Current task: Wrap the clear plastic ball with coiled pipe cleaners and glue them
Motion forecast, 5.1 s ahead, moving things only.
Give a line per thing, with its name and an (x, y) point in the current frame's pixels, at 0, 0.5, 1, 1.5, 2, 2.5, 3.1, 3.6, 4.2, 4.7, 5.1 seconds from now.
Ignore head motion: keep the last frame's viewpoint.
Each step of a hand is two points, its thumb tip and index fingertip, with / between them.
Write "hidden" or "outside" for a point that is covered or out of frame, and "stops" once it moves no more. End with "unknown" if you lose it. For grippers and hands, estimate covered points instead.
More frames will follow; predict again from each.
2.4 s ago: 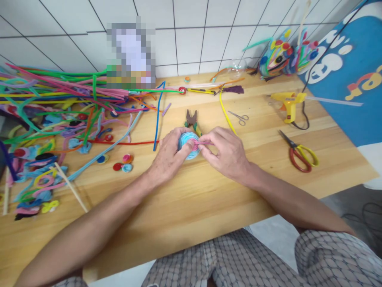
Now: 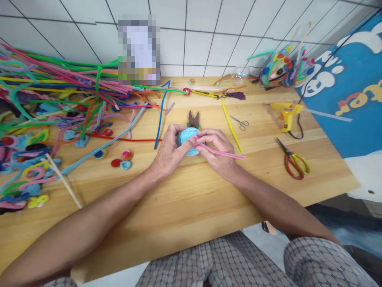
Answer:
pink pipe cleaner: (218, 152) (219, 141) (220, 136) (216, 150) (219, 147) (217, 147) (214, 159) (213, 153) (217, 150) (214, 150) (211, 155)
right hand: (195, 145)/(195, 144) (202, 143)/(199, 143) (201, 142)/(200, 143) (195, 145)/(197, 145) (194, 148)/(194, 144) (198, 146)/(198, 146) (192, 151)/(196, 144) (193, 151)/(193, 141) (195, 152)/(195, 139) (192, 150)/(191, 140) (191, 152)/(187, 137)

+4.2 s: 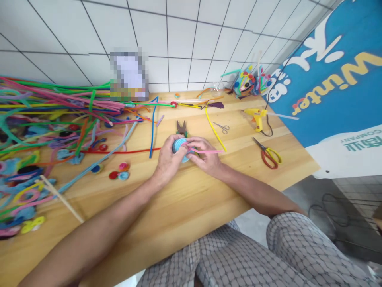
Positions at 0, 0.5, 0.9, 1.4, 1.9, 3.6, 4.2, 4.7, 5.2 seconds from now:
ball wrapped in light blue pipe cleaner: (181, 149) (181, 150) (180, 149) (180, 148) (184, 149) (174, 135) (178, 137) (180, 138) (181, 138)
pink pipe cleaner: (205, 151) (202, 149) (199, 156) (195, 155) (196, 161) (206, 126) (212, 127) (212, 126) (215, 129)
red and yellow handled scissors: (267, 153) (267, 153) (267, 153) (267, 153) (267, 153) (202, 142) stops
left hand: (187, 146)/(184, 140) (185, 148)/(181, 140) (187, 148)/(182, 141) (186, 145)/(183, 138) (189, 150)/(188, 139) (176, 132)/(169, 122) (183, 136)/(174, 125) (187, 140)/(177, 126) (188, 141)/(178, 125)
right hand: (187, 155)/(186, 145) (184, 154)/(183, 146) (183, 156)/(179, 143) (183, 159)/(179, 142) (186, 162)/(183, 142) (204, 146)/(196, 133) stops

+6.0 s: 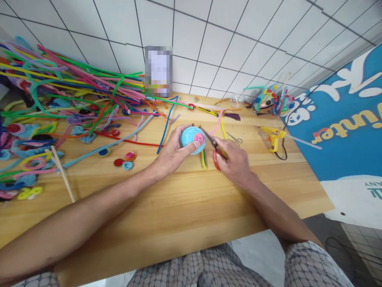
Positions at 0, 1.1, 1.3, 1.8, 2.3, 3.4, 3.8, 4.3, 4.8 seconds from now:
red and yellow handled scissors: (215, 147) (255, 147) stops
right hand: (218, 150)/(212, 138) (196, 160)/(201, 140) (196, 164)/(200, 146) (192, 160)/(201, 146) (198, 158)/(199, 140) (195, 159)/(194, 146) stops

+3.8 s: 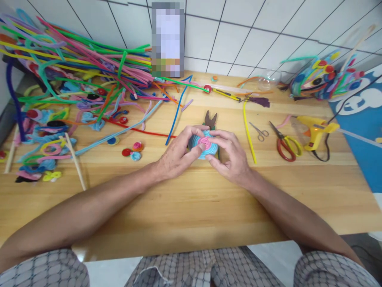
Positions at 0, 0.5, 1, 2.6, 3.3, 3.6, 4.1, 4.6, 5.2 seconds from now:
ball wrapped in light blue pipe cleaner: (205, 145) (204, 145) (204, 146) (211, 140) (209, 136) stops
red pipe cleaner: (147, 132) (147, 132) (147, 132) (147, 132) (147, 132) (147, 132) (147, 132) (147, 132) (151, 123)
left hand: (205, 145)/(204, 139) (206, 143)/(205, 139) (206, 143)/(205, 140) (204, 141)/(202, 130) (322, 155)/(298, 140) (268, 175)/(259, 160) unknown
right hand: (207, 155)/(206, 140) (207, 156)/(207, 140) (209, 157)/(205, 142) (349, 121)/(357, 128) (294, 175)/(288, 170) unknown

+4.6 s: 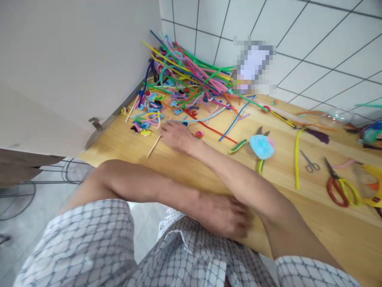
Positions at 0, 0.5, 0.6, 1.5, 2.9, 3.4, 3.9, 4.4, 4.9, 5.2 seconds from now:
ball wrapped in light blue pipe cleaner: (261, 147) (261, 147) (261, 147) (261, 147) (260, 156) (261, 159) (262, 153) stops
yellow hot glue gun: (373, 185) (373, 185) (373, 185) (373, 185) (334, 150) (331, 154) (316, 154) (306, 155) (307, 154) (303, 154)
red pipe cleaner: (212, 128) (213, 121) (213, 116) (216, 118) stops
left hand: (237, 226)/(233, 223) (199, 131)/(204, 117) (198, 119)/(202, 107) outside (261, 158)/(264, 147) (263, 177)/(268, 153) (260, 165)/(267, 151) stops
right hand: (160, 140)/(159, 140) (222, 152)/(217, 146) (227, 163)/(221, 157) (309, 200)/(303, 192) (304, 149)/(312, 147) (301, 153)/(313, 146) (308, 156)/(308, 148) (303, 160)/(300, 148) stops

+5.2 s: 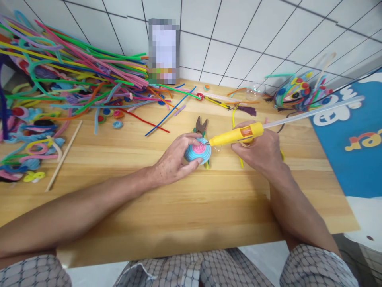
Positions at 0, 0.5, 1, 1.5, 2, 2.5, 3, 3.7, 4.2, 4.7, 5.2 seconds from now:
left hand: (199, 162)/(201, 147) (199, 162)/(199, 148) (199, 162)/(201, 146) (198, 162)/(198, 150) (199, 162)/(198, 146) (199, 161)/(197, 149) (200, 162)/(197, 150) (200, 162)/(196, 150) (198, 154)/(198, 149) stops
right hand: (237, 141)/(234, 131) (235, 142)/(230, 133) (234, 142)/(230, 132) (237, 141)/(232, 132) (234, 143)/(228, 135) (234, 142)/(229, 133) (234, 143)/(232, 139) (234, 143)/(234, 141) (235, 143)/(238, 144) stops

